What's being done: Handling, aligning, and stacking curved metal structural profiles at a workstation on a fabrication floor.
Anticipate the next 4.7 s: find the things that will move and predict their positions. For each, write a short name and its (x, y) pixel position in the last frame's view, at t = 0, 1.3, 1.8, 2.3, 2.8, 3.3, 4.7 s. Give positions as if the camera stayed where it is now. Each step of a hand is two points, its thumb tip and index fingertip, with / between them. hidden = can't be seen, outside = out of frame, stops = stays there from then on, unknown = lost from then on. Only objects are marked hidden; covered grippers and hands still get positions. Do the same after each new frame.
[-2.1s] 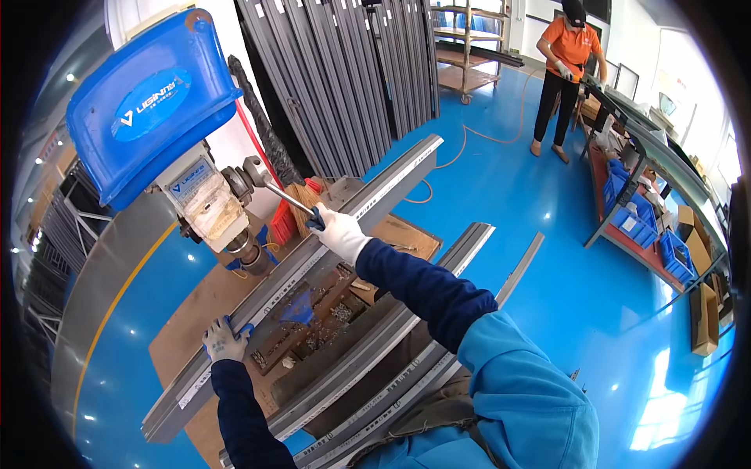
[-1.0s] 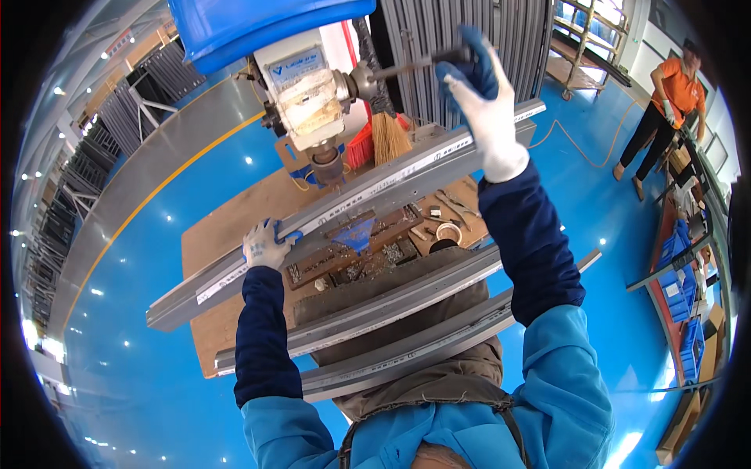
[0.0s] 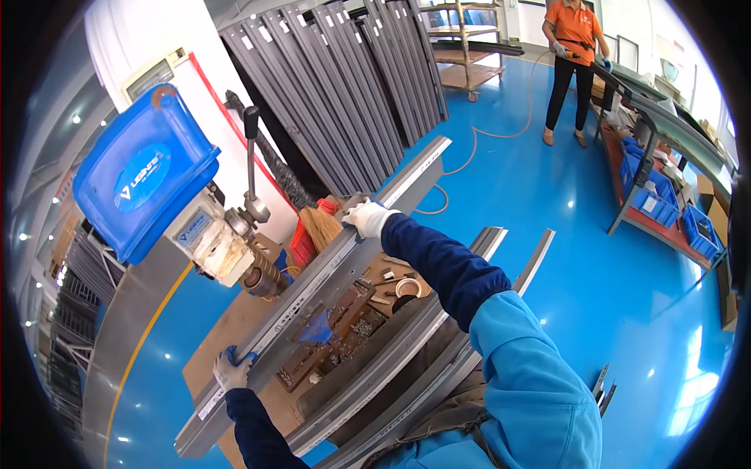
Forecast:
curved gray metal profile with white label film: (303, 293) (300, 293) (302, 293) (301, 304) (310, 308) (315, 311) (319, 307)
left hand: (250, 359)/(234, 350) (243, 365)/(227, 357) (247, 362)/(231, 357) (251, 362)/(235, 355) (260, 365)/(243, 359) (278, 376)/(252, 370) (273, 379)/(249, 374)
right hand: (362, 231)/(353, 225) (360, 235)/(347, 227) (362, 228)/(347, 223) (366, 230)/(350, 224) (369, 236)/(354, 229) (388, 240)/(371, 230) (371, 240)/(357, 234)

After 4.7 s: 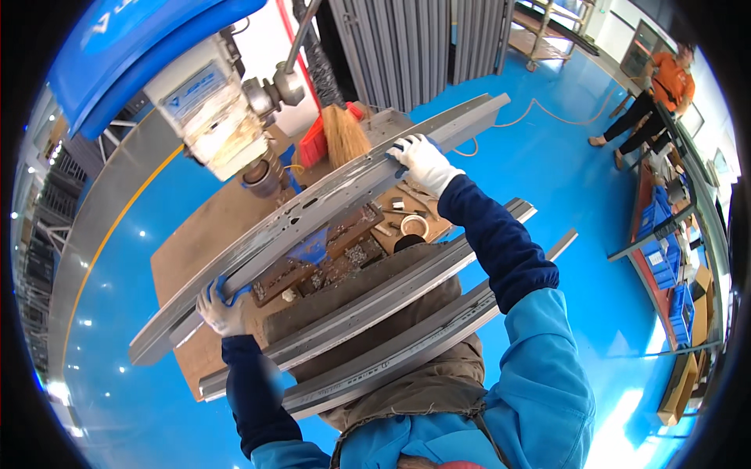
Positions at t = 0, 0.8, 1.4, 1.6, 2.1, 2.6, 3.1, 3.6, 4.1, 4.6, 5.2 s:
curved gray metal profile with white label film: (323, 219) (380, 290) (379, 288) (375, 289) (366, 290) (365, 286) (363, 287) (372, 280) (377, 275) stops
hand file with dark handle: hidden hidden (402, 212) (405, 214) (430, 210) (314, 239) (352, 223) (434, 168) (439, 148) (477, 136) (487, 127)
left hand: (247, 288)/(221, 279) (324, 324)/(297, 314) (328, 321)/(300, 314) (330, 323)/(303, 317) (329, 317)/(303, 311) (331, 310)/(305, 308) (329, 310)/(304, 308) (323, 311)/(301, 309) (320, 313)/(298, 309) stops
right hand: (404, 161)/(390, 149) (458, 240)/(447, 227) (402, 215)/(404, 207) (403, 213)/(405, 206) (441, 223)/(441, 214) (337, 254)/(334, 234) (372, 240)/(373, 220) (430, 183)/(435, 171) (455, 156)/(456, 152) (487, 147)/(486, 141) (495, 135)/(497, 130)

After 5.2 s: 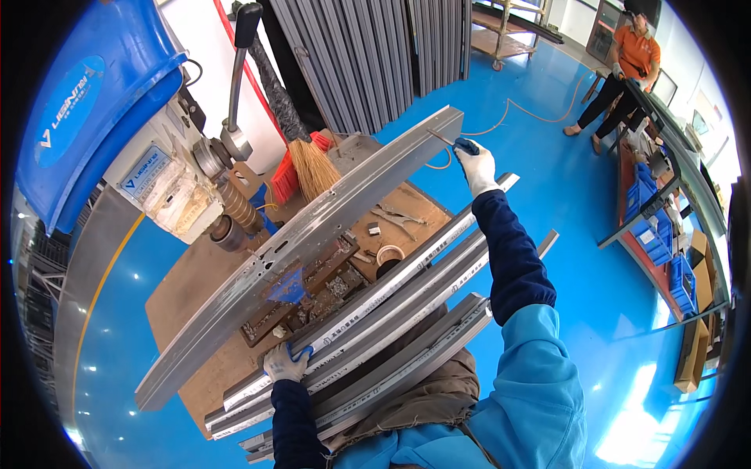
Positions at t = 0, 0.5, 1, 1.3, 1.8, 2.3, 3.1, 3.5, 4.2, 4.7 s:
curved gray metal profile with white label film: (364, 303) (360, 310) (350, 321) (349, 320) (352, 313) (359, 310) (367, 308) (353, 318) (355, 316) (357, 314)
hand file with dark handle: (452, 142) (464, 119) (322, 279) (341, 247) (354, 224) (420, 162) (421, 155) (357, 252) (397, 204) (423, 196)
right hand: (460, 149)/(462, 143) (466, 130)/(470, 128) (340, 293)/(336, 270) (352, 258)/(352, 243) (369, 238)/(367, 226) (430, 174)/(430, 168) (427, 171)/(430, 162) (377, 266)/(372, 250) (408, 221)/(410, 207) (431, 200)/(434, 197)

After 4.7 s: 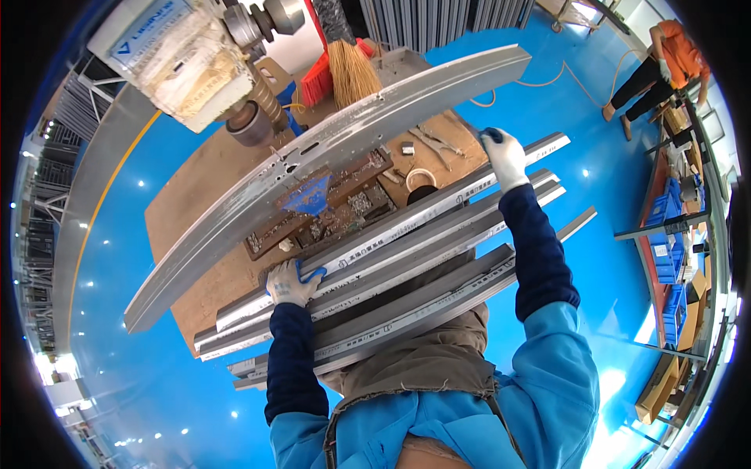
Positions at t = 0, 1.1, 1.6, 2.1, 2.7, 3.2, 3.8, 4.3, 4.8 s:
curved gray metal profile with white label film: (375, 240) (368, 255) (370, 255) (370, 249) (375, 243) (383, 238) (389, 234) (377, 239) (374, 242)
hand file with dark handle: (474, 129) hidden hidden hidden (386, 186) (506, 96) (526, 88) (445, 131) (367, 170)
right hand: (483, 136)/(485, 134) (375, 160)/(381, 164) (375, 162)/(379, 161) (399, 152)/(401, 148) (424, 208)/(411, 184) (520, 118)/(514, 100) (534, 110)/(535, 95) (460, 156)/(457, 131) (397, 191)/(389, 164)

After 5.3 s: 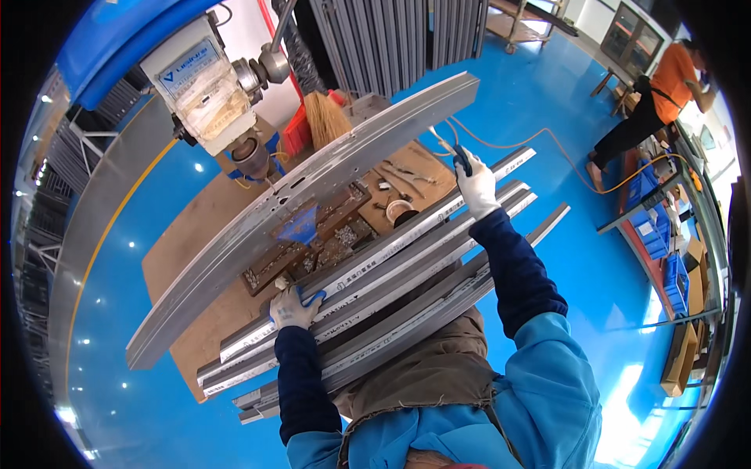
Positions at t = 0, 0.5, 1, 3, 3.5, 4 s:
curved gray metal profile with white label film: (370, 259) (364, 269) (356, 271) (272, 223) (273, 216) (279, 213)
hand file with dark handle: (452, 150) (375, 187) (385, 192) stops
left hand: (319, 296)/(295, 297) (320, 300)/(296, 299) (323, 301)/(294, 294) (244, 258)/(223, 245) (250, 254)/(221, 239) (247, 254)/(222, 238)
right hand: (456, 167)/(455, 151) (396, 198)/(395, 193) (427, 235)/(416, 218) unknown

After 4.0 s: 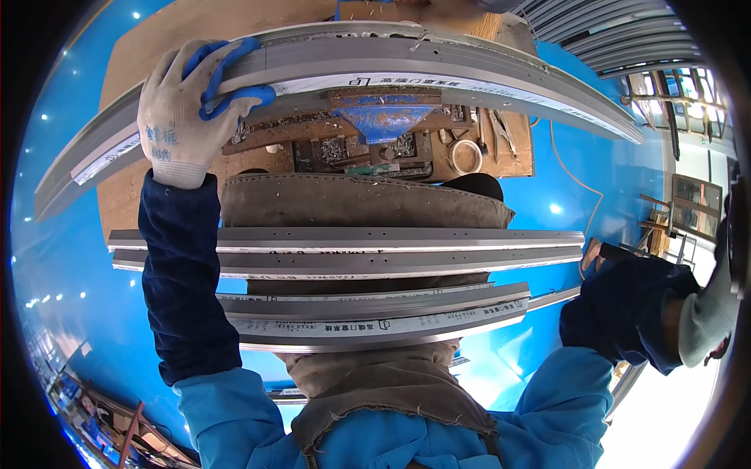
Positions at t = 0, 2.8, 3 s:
curved gray metal profile with white label film: (370, 67) (353, 62) (346, 66)
left hand: (263, 99)/(233, 48) (275, 97)/(238, 42) (282, 95)/(248, 39)

